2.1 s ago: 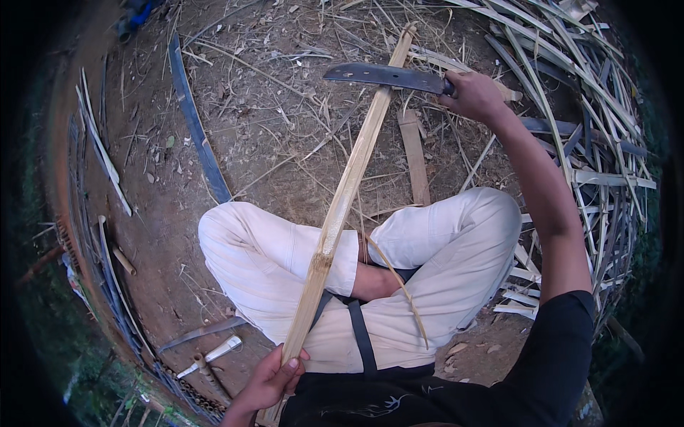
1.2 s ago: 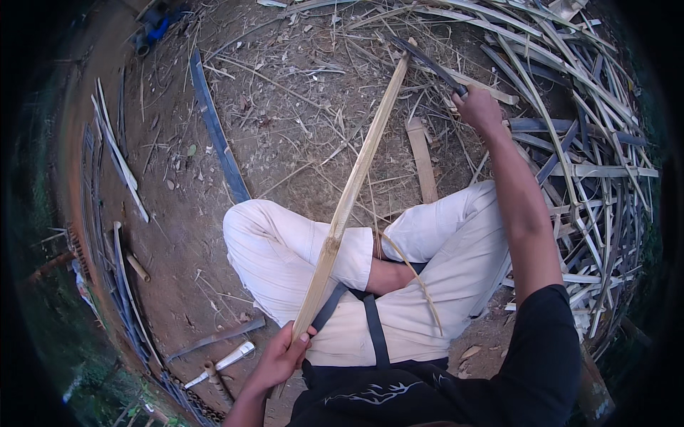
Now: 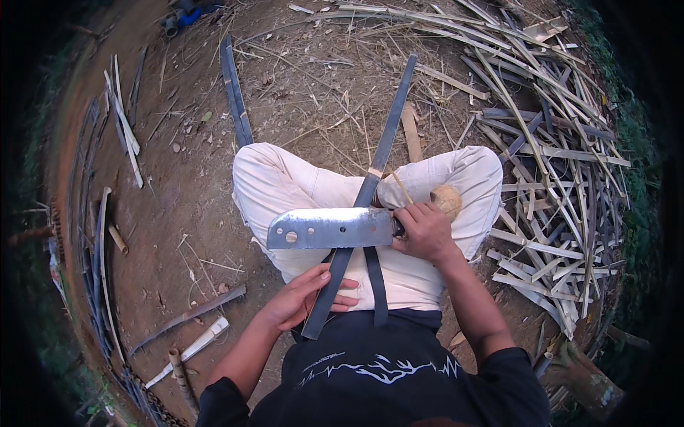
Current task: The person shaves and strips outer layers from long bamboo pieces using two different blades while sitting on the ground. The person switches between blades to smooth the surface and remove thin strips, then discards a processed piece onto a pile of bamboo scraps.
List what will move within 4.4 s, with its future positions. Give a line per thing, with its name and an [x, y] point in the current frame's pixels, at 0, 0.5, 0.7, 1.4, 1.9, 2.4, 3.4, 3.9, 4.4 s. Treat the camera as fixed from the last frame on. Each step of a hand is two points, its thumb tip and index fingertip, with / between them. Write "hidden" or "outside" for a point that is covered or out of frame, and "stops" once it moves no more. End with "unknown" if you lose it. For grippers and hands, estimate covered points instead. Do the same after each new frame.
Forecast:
machete with holes in the blade and a wooden handle: [348, 227] [341, 231] [333, 264] [329, 232] [335, 195] [338, 223] [359, 172] [386, 117] [358, 169]
long bamboo strip, dark outside and pale inside: [369, 188] [362, 190] [359, 191] [362, 162] [363, 147] [355, 135] [357, 139] stops
left hand: [327, 270]/[345, 266] [311, 289]/[336, 288] [309, 294]/[328, 304] [324, 260]/[338, 271] [325, 252]/[341, 262] [312, 249]/[328, 260] [302, 258]/[319, 270] stops
right hand: [392, 234]/[400, 211] [396, 242]/[407, 221] [382, 269]/[394, 245] [377, 250]/[379, 222] [388, 208]/[396, 194] [397, 192]/[402, 180] [414, 166]/[418, 154] [421, 135]/[429, 130] [411, 181]/[411, 163]

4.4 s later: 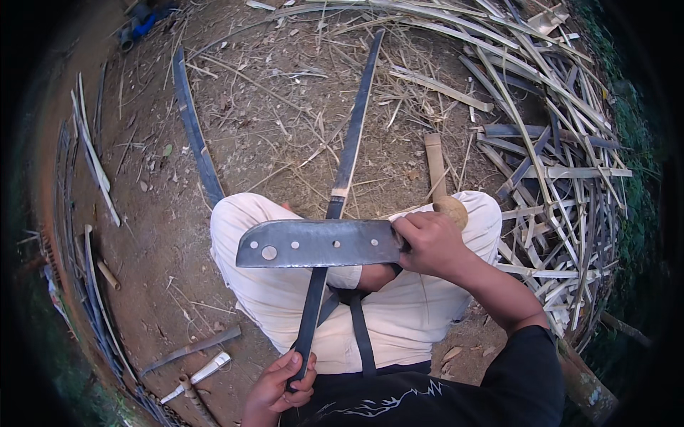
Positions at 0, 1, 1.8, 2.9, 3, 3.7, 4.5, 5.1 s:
machete with holes in the blade and a wooden handle: [337, 243] [333, 278] [366, 119] [406, 43] [404, 43] [405, 77] [353, 229] [374, 95]
long bamboo strip, dark outside and pale inside: [337, 205] [340, 208] [337, 203] [326, 189] [324, 190] [331, 179] [335, 200] [336, 189]
left hand: [292, 354]/[312, 365] [297, 354]/[314, 366] [291, 354]/[308, 367] [273, 355]/[286, 368] [270, 354]/[284, 369] [282, 341]/[296, 349] [310, 352]/[307, 358] [299, 346]/[299, 343]
right hand: [400, 253]/[400, 236] [403, 242]/[405, 232] [408, 143]/[414, 136] [418, 69]/[427, 71] [418, 68]/[427, 70] [423, 111]/[431, 111] [404, 205]/[410, 192] [411, 106]/[417, 106]

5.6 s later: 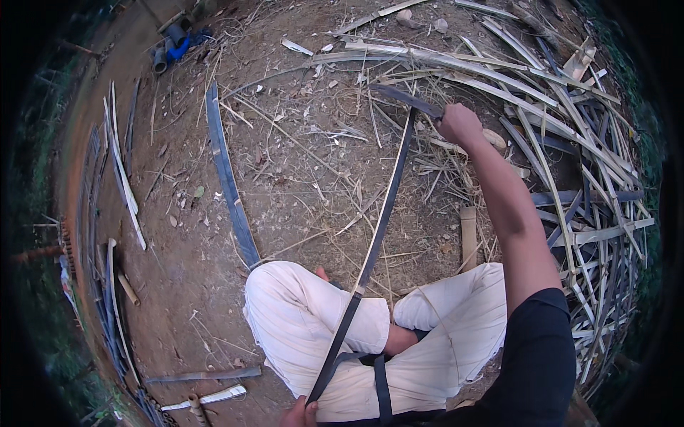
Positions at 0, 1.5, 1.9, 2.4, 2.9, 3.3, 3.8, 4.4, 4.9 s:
machete with holes in the blade and a wooden handle: [419, 105] hidden [470, 197] [470, 197] [470, 197] [470, 197] [462, 163] [465, 177] [445, 236]
long bamboo strip, dark outside and pale inside: [369, 267] [418, 426] outside outside outside [296, 371] [330, 355] [320, 360] [336, 403]
left hand: [312, 405]/[312, 402] [328, 416]/[348, 422] outside outside/[252, 419] outside/[284, 388] [301, 376]/[319, 394] [316, 365]/[330, 387] [325, 371]/[325, 376] [332, 410]/[331, 410]
right hand: [445, 121]/[450, 120] [505, 196]/[483, 241] [626, 169]/[618, 209] [587, 303]/[551, 341] [313, 393]/[317, 389] [402, 252]/[408, 217] [475, 200]/[492, 186] [471, 221]/[487, 215] [474, 287]/[494, 273]

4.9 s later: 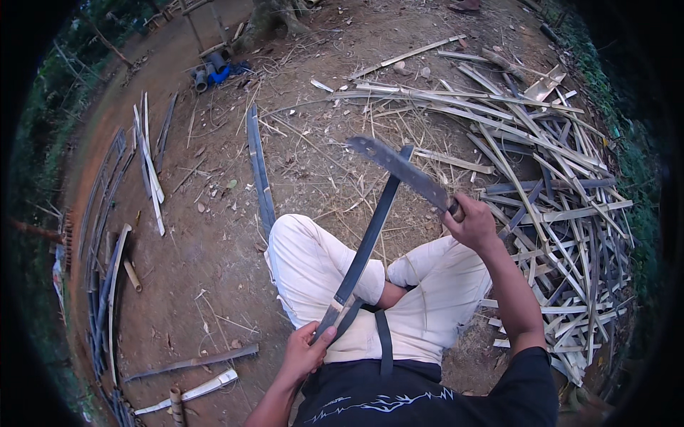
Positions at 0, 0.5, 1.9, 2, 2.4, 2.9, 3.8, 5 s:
machete with holes in the blade and a wooden handle: [415, 179] [408, 188] [398, 223] [397, 227] [408, 215] [463, 189] [363, 244] [323, 219]
long bamboo strip, dark outside and pale inside: [341, 298] [333, 308] [353, 304] [354, 305] [346, 305] [284, 270] [260, 181] [260, 181]
left hand: [334, 328]/[332, 338] [325, 342]/[325, 353] [331, 332]/[339, 345] [332, 334]/[339, 346] [323, 337]/[329, 349] [270, 292]/[289, 304] [362, 239]/[366, 256] [301, 215]/[318, 217]
right hand: [442, 217]/[454, 205] [446, 216]/[455, 205] [433, 253]/[449, 244] [433, 258]/[447, 248] [449, 241]/[460, 230] [467, 224]/[471, 235] [380, 311]/[397, 284] [354, 313]/[371, 289]

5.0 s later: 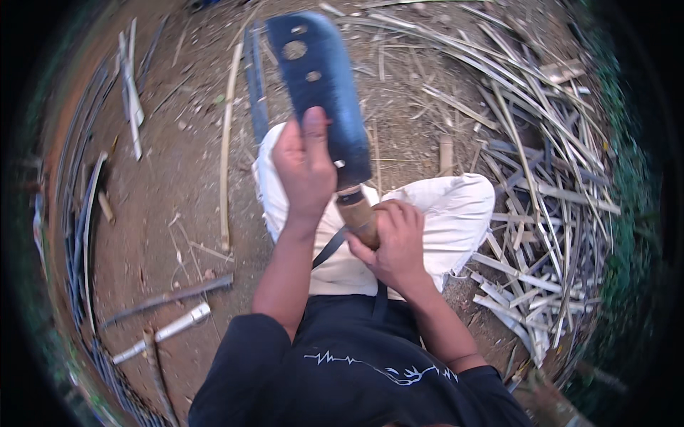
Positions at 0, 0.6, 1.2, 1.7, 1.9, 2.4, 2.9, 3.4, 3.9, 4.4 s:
machete with holes in the blade and a wooden handle: [333, 123] [464, 172] [515, 200] [467, 254] [464, 251] [459, 252] [458, 253] [464, 250] [468, 248] [473, 248]
long bamboo strip, dark outside and pale inside: [582, 177] [582, 177] [582, 177] [582, 177] [582, 177] [582, 177] [581, 190] [600, 207] [593, 270] [486, 151]
left hand: [311, 112]/[327, 119] [480, 175]/[479, 182] [469, 205]/[464, 201] [466, 230]/[476, 202] [498, 180]/[508, 162] [533, 133]/[544, 118] [541, 154]/[538, 149] [568, 181]/[549, 182] [455, 212]/[464, 199] [208, 245]/[200, 240]
right hand: [350, 240]/[373, 214] [427, 238]/[487, 220] [492, 224]/[511, 228] [445, 268]/[468, 281] [444, 268]/[470, 283] [444, 264]/[468, 279] [443, 268]/[466, 282] [449, 266]/[470, 280] [452, 262]/[472, 275] [456, 263]/[474, 275]

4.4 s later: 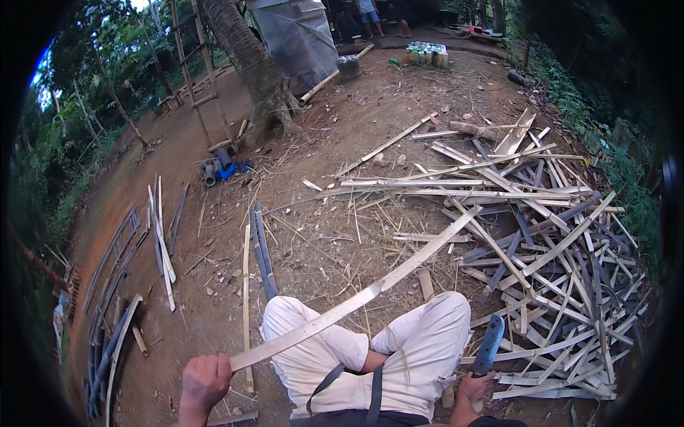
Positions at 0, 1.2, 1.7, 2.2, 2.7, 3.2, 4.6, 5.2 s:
machete with holes in the blade and a wooden handle: [486, 352] [374, 307] [293, 341] [300, 344] [289, 355] [364, 287] [317, 298] [391, 254]
long bamboo strip, dark outside and pale inside: [374, 290] [296, 296] [321, 302] [324, 298] [332, 303] [296, 309] [278, 285] [290, 267]
left hand: [225, 366]/[220, 361] [175, 362]/[201, 318] [169, 371]/[216, 346] [171, 369]/[220, 355] [180, 383]/[227, 368] [175, 365]/[223, 350] [101, 348]/[136, 341] [98, 309]/[127, 305]
right hand: [472, 372]/[495, 375] [381, 360]/[394, 334] [339, 375]/[350, 347] [349, 367]/[359, 353] [356, 364]/[364, 356] [389, 322]/[395, 318] [358, 310]/[361, 305] [406, 274]/[409, 271]

